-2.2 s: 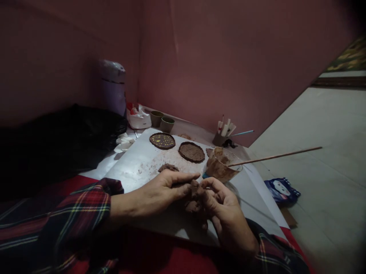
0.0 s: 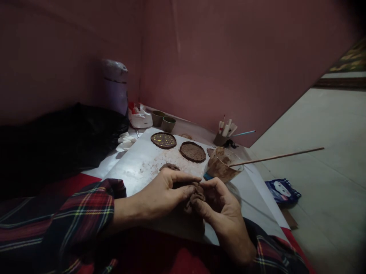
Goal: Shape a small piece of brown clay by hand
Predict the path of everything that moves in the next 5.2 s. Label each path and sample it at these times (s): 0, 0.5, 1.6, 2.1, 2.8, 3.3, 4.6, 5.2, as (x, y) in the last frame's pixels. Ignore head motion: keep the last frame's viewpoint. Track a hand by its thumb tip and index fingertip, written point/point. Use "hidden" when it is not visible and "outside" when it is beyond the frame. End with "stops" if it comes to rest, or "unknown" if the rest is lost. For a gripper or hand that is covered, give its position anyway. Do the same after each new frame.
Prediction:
small piece of brown clay: (195, 198) (193, 194) (196, 191) (192, 196) (196, 192) (197, 189) (199, 187) (193, 190)
left hand: (199, 188)/(206, 182) (187, 195)/(207, 182) (205, 193)/(208, 184) (201, 180)/(210, 184) (200, 208)/(212, 176) (206, 199)/(208, 184) (200, 194)/(205, 171) (200, 199)/(203, 184)
right hand: (192, 199)/(198, 193) (191, 195)/(199, 192) (212, 188)/(200, 187) (199, 191)/(201, 194) (209, 180)/(206, 186) (210, 185)/(210, 181) (209, 180)/(202, 183) (201, 188)/(199, 186)

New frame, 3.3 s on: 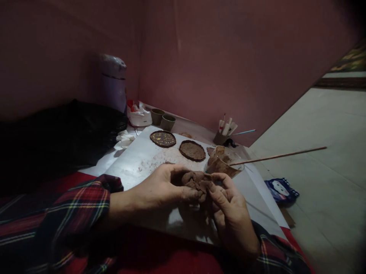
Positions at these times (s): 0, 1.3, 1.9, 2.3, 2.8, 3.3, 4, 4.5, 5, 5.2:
small piece of brown clay: (196, 186) (197, 185) (192, 188) (191, 186) (197, 190) (195, 195) (194, 190) (198, 194) (195, 196) (195, 195)
left hand: (205, 196)/(207, 182) (199, 191)/(204, 168) (199, 196)/(202, 181) (198, 191)/(197, 184) (199, 179)/(204, 169) (205, 202)/(204, 187) (200, 199)/(205, 190) (197, 173)/(203, 178) (203, 194)/(201, 181) (200, 195)/(201, 185)
right hand: (209, 182)/(209, 179) (208, 177)/(201, 180) (200, 185)/(198, 184) (198, 192)/(194, 188) (206, 181)/(201, 183) (202, 187)/(198, 189) (196, 196)/(192, 189) (206, 188)/(201, 189) (200, 190)/(195, 189) (200, 191)/(195, 191)

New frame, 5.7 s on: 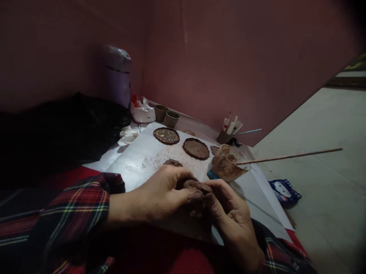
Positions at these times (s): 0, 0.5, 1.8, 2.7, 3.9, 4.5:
small piece of brown clay: (198, 191) (200, 198) (197, 190) (197, 192) (199, 189) (199, 190)
left hand: (206, 192)/(203, 195) (202, 171)/(211, 184) (209, 213)/(207, 181) (207, 221)/(214, 176) (206, 189)/(206, 189) (210, 197)/(205, 189)
right hand: (204, 192)/(198, 189) (213, 190)/(206, 187) (208, 181)/(201, 181) (209, 183)/(204, 189) (205, 189)/(201, 190) (211, 187)/(201, 189)

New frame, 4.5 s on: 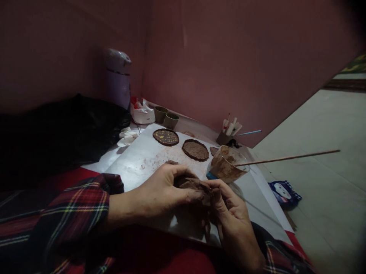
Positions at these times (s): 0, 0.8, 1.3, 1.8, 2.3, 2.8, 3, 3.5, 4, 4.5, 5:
small piece of brown clay: (198, 191) (198, 195) (200, 187) (199, 187) (193, 174) (190, 177) (190, 177) (190, 184) (193, 183) (190, 180) (191, 181)
left hand: (209, 197)/(204, 190) (203, 174)/(207, 175) (204, 185)/(205, 178) (203, 188)/(204, 178) (195, 167)/(199, 161) (200, 186)/(200, 171) (203, 182)/(203, 172) (199, 192)/(206, 189) (189, 196)/(204, 173) (194, 184)/(195, 174) (197, 186)/(204, 173)
right hand: (210, 188)/(200, 190) (213, 186)/(203, 184) (214, 182)/(202, 182) (211, 187)/(203, 185) (195, 169)/(193, 173) (211, 168)/(194, 181) (207, 168)/(198, 179) (186, 180)/(194, 187) (209, 170)/(197, 183) (205, 174)/(193, 181) (196, 175)/(194, 180)

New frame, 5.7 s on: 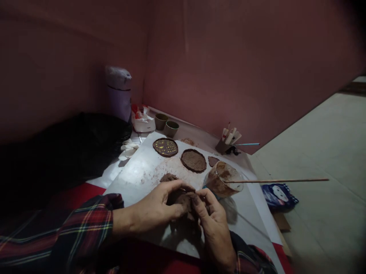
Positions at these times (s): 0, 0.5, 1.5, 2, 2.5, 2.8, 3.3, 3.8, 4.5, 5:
small piece of brown clay: (186, 204) (188, 203) (185, 202) (187, 203) (191, 201) (185, 203) (185, 204) (186, 203) (188, 204) (190, 195)
left hand: (193, 210)/(199, 197) (191, 205)/(195, 198) (187, 184)/(189, 185) (192, 192)/(191, 190) (192, 201)/(197, 191) (194, 206)/(193, 195) (194, 214)/(195, 186) (195, 218)/(198, 203) (188, 217)/(198, 190) (193, 204)/(196, 198)
right hand: (193, 198)/(190, 201) (186, 202)/(185, 202) (192, 206)/(188, 189) (186, 204)/(187, 195) (190, 201)/(188, 197) (206, 197)/(190, 195) (194, 201)/(189, 203) (197, 204)/(188, 200) (192, 205)/(192, 204) (196, 202)/(196, 194)

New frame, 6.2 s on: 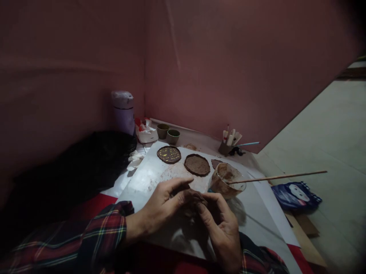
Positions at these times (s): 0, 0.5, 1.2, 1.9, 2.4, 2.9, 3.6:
small piece of brown clay: (193, 201) (192, 192) (197, 190) (191, 193) stops
left hand: (191, 191)/(195, 181) (180, 170)/(183, 165) (183, 174)/(189, 173) (191, 190)/(193, 180) (193, 198)/(197, 186) (193, 193)/(195, 188) (195, 194)/(198, 192)
right hand: (199, 204)/(198, 199) (198, 198)/(199, 190) (206, 193)/(209, 188) (205, 196)/(200, 187) (201, 195)/(195, 191) (194, 201)/(194, 190) (196, 202)/(197, 191)

